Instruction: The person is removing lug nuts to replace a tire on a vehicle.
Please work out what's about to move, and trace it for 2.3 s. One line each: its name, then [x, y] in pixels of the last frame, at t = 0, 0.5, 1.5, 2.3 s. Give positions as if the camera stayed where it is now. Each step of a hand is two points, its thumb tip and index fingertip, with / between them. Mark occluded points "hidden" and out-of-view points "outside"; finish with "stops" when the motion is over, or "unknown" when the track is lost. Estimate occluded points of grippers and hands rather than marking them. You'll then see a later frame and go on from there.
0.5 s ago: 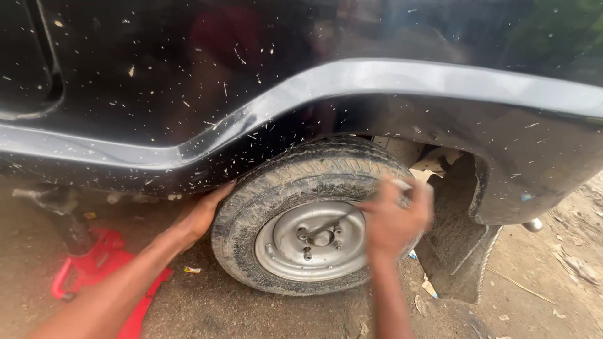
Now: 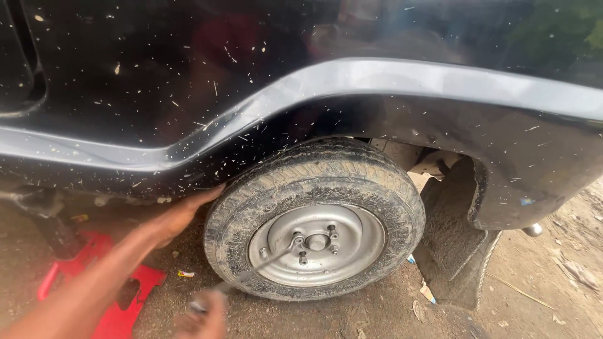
metal lug wrench: [253, 270] [333, 251] hidden [261, 274]
left hand: [217, 190]/[217, 185] [210, 184]/[206, 180] [195, 187]/[199, 186] [191, 190]/[206, 188]
right hand: [193, 322]/[201, 316] [387, 256]/[373, 263] unknown

